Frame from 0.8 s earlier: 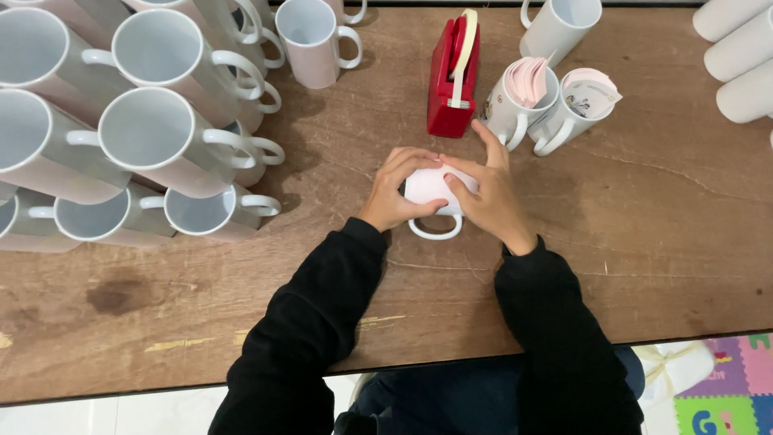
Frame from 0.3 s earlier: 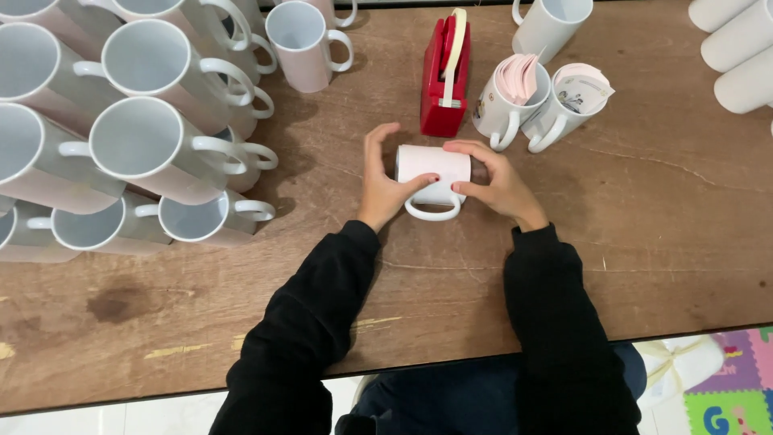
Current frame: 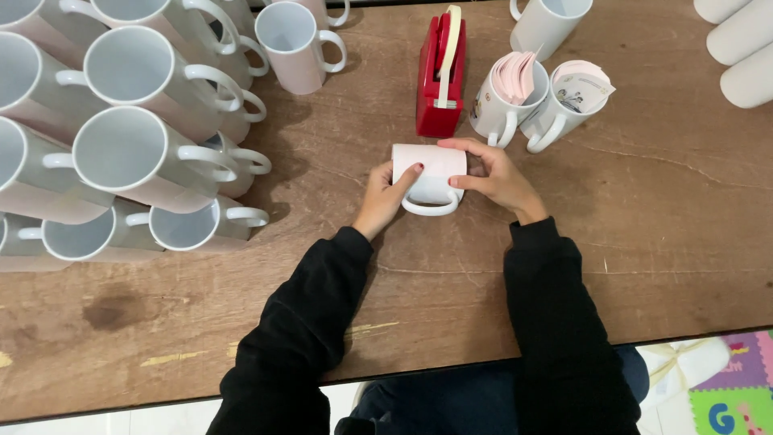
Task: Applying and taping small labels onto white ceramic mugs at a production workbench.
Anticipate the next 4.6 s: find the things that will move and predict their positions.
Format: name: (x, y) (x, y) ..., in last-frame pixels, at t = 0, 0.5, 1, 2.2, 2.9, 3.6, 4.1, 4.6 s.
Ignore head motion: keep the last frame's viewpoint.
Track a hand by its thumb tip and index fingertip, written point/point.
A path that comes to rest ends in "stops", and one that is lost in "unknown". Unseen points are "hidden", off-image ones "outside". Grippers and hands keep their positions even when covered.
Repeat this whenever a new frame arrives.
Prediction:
white mug wrapped in pink label: (429, 173) (430, 174) (428, 174) (417, 166) (413, 167) (410, 174) (293, 132) (282, 95)
small piece of tape: hidden hidden (442, 95) (433, 165) hidden hidden hidden hidden
left hand: (423, 166)/(420, 170) (420, 169)/(420, 175) (417, 171)/(418, 177) (407, 166)/(408, 173) (407, 166)/(408, 175) (406, 163)/(404, 176) (360, 150)/(345, 137) (315, 136)/(309, 121)
right hand: (445, 186)/(438, 145) (454, 107)/(456, 95) (446, 95)/(447, 91) (427, 175)/(440, 170) (420, 163)/(427, 145) (409, 207)/(416, 168) (355, 149)/(355, 137) (324, 97)/(320, 95)

